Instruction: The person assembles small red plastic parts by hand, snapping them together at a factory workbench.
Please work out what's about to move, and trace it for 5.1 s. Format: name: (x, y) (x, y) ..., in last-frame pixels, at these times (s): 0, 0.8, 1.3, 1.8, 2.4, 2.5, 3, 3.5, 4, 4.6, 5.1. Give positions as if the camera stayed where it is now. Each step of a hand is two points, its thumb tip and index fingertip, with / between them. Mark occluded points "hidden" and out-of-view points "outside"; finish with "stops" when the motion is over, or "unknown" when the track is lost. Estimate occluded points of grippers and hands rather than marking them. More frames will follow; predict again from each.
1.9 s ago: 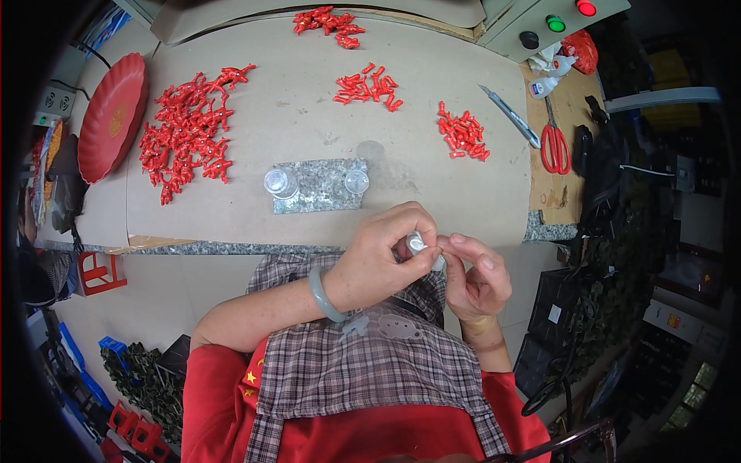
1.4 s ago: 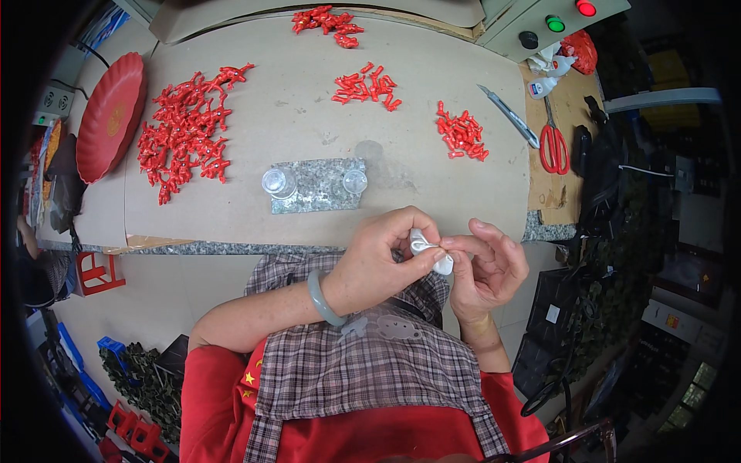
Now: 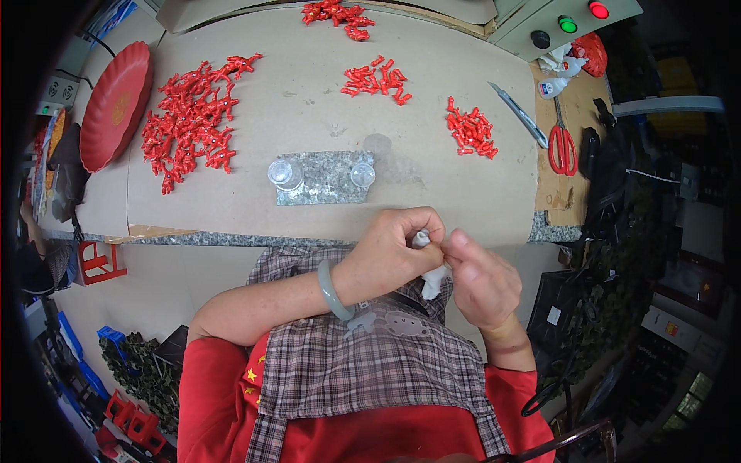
crumpled white tissue: (431, 269) (458, 252) (516, 187) (520, 196) stops
red plastic toy animal body: (357, 34) (357, 34) (357, 34) (357, 34) (348, 46) (346, 48) (318, 208) (341, 221) (340, 219) (358, 236) (361, 239)
small red plastic toy leg: hidden hidden hidden hidden hidden hidden (401, 166) (366, 219) (388, 192) (377, 179) (381, 185)
left hand: (438, 255)/(436, 250) (450, 252)/(462, 247) (309, 152)/(309, 167) (297, 48)/(313, 47) (351, 53)/(352, 45) (340, 55)/(348, 42) (328, 224)/(334, 195) (357, 222)/(357, 215) (352, 231)/(364, 209) (353, 248)/(370, 228) (355, 251)/(373, 229)
right hand: (450, 262)/(452, 252) (471, 243)/(474, 228) (542, 196)/(543, 171) (512, 175)/(509, 155) (410, 116)/(417, 106) (418, 117)/(417, 108) (405, 165)/(399, 159) (372, 220)/(371, 209) (395, 195)/(393, 186) (388, 181)/(383, 173) (389, 184)/(378, 171)

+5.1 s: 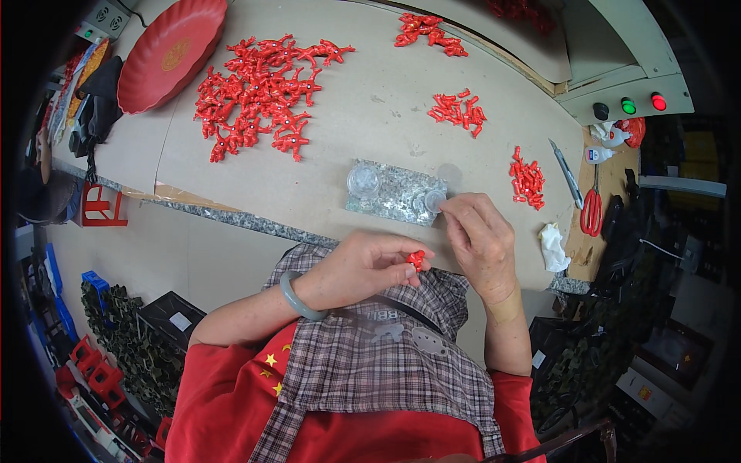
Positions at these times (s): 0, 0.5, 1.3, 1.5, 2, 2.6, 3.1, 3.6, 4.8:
red plastic toy animal body: (417, 260) (417, 245) (414, 239) (413, 240) (413, 244) (414, 245) (415, 248) (419, 253) (429, 251)
small red plastic toy leg: (446, 213) (448, 219) (427, 243) (424, 247) (419, 250) hidden hidden (425, 263) (438, 253)
left hand: (409, 270)/(429, 253) (410, 258)/(426, 236) (406, 248)/(421, 226) (405, 248)/(419, 227) (409, 251)/(422, 227) (408, 250)/(422, 230) (408, 251)/(423, 232) (409, 251)/(426, 235) (413, 261)/(432, 236)
right hand: (453, 214)/(451, 201) (454, 223)/(453, 214) (432, 250)/(435, 239) (428, 252)/(433, 239) (422, 251)/(429, 245) (427, 254)/(427, 245) (423, 256)/(427, 248) (421, 262)/(431, 249) (433, 256)/(438, 242)

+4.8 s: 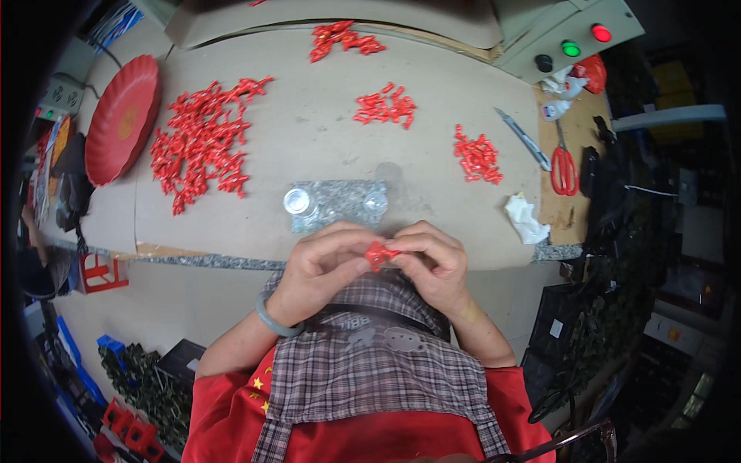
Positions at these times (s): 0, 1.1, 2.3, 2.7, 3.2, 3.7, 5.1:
small red plastic toy leg: hidden hidden (391, 206) (399, 207) (397, 204) hidden (407, 207)
left hand: (367, 267)/(382, 239) (373, 285)/(385, 259) (370, 273)/(389, 255) (372, 275)/(387, 259) (373, 274)/(387, 257) (373, 274)/(389, 258) (366, 267)/(381, 242)
right hand: (389, 258)/(388, 243) (469, 199)/(469, 188) (400, 205)/(396, 195) stops

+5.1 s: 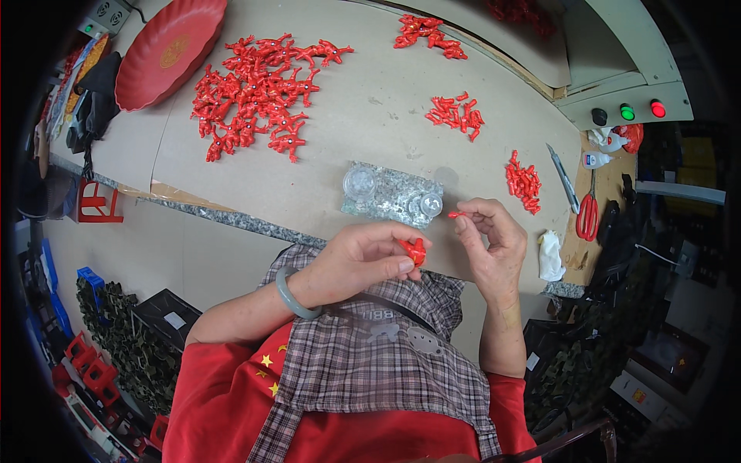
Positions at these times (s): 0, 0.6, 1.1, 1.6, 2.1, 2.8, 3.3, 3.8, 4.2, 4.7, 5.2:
small red plastic toy leg: (455, 214) (452, 221) (443, 214) (449, 248) (427, 257) (429, 267) stops
left hand: (409, 264)/(426, 242) (403, 246)/(416, 225) (403, 249)/(416, 229) (405, 247)/(420, 226) (406, 252)/(421, 232) (411, 267)/(423, 247) stops
right hand: (461, 217)/(462, 207) (455, 228)/(454, 213) (450, 216)/(452, 210) (450, 250)/(454, 242) (426, 260)/(434, 250) stops

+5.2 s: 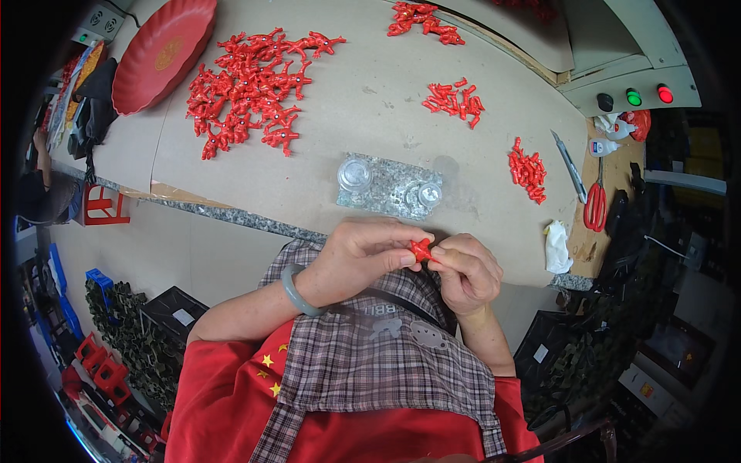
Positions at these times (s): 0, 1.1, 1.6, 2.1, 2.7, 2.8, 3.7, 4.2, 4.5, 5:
red plastic toy animal body: (420, 250) (411, 248) (373, 208) (251, 93) hidden hidden hidden hidden hidden hidden
small red plastic toy leg: (431, 258) (421, 256) (391, 220) hidden hidden hidden hidden hidden hidden hidden
red plastic toy animal body: hidden hidden hidden hidden hidden hidden (388, 217) (398, 246) (405, 253) (404, 253)
left hand: (411, 259)/(426, 238) (412, 267)/(426, 233) (361, 214)/(395, 197) (253, 103)/(256, 67) (402, 36)/(398, 25) (405, 36)/(401, 25) (374, 215)/(401, 201) (394, 254)/(405, 241) (399, 262)/(413, 251) (400, 260)/(411, 251)
right hand: (420, 257)/(434, 245) (415, 269)/(433, 248) (461, 251)/(474, 231) (492, 222)/(497, 209) (487, 163)/(486, 152) (488, 159)/(487, 149) (478, 150)/(481, 143) (455, 205)/(454, 194) (450, 205)/(448, 194) (457, 211)/(448, 195)

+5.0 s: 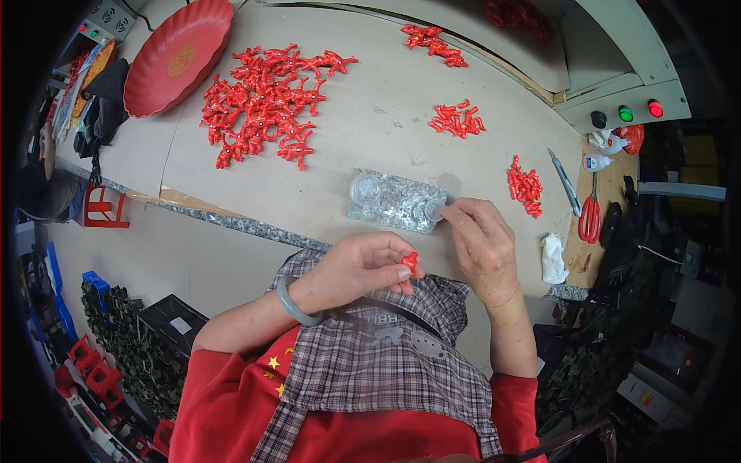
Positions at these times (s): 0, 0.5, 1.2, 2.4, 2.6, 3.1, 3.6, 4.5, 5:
red plastic toy animal body: (410, 264) (409, 252) (405, 247) (409, 256) (410, 256) (410, 259) stops
small red plastic toy leg: (448, 220) (452, 225) (419, 247) hidden hidden hidden (423, 268) (419, 267) (425, 267)
left hand: (406, 271)/(416, 263) (404, 264)/(418, 248) (401, 257)/(415, 235) (407, 256)/(421, 241) (407, 256)/(420, 241) (405, 258)/(419, 242) (403, 259)/(419, 244) (405, 260)/(422, 245) (410, 265)/(428, 244)
right hand: (459, 225)/(451, 210) (458, 230)/(456, 218) (422, 253)/(429, 243) (412, 262)/(424, 255) (412, 262)/(424, 254) (412, 264)/(424, 254) (411, 271)/(428, 254) (411, 269)/(425, 256) (419, 273)/(432, 259)

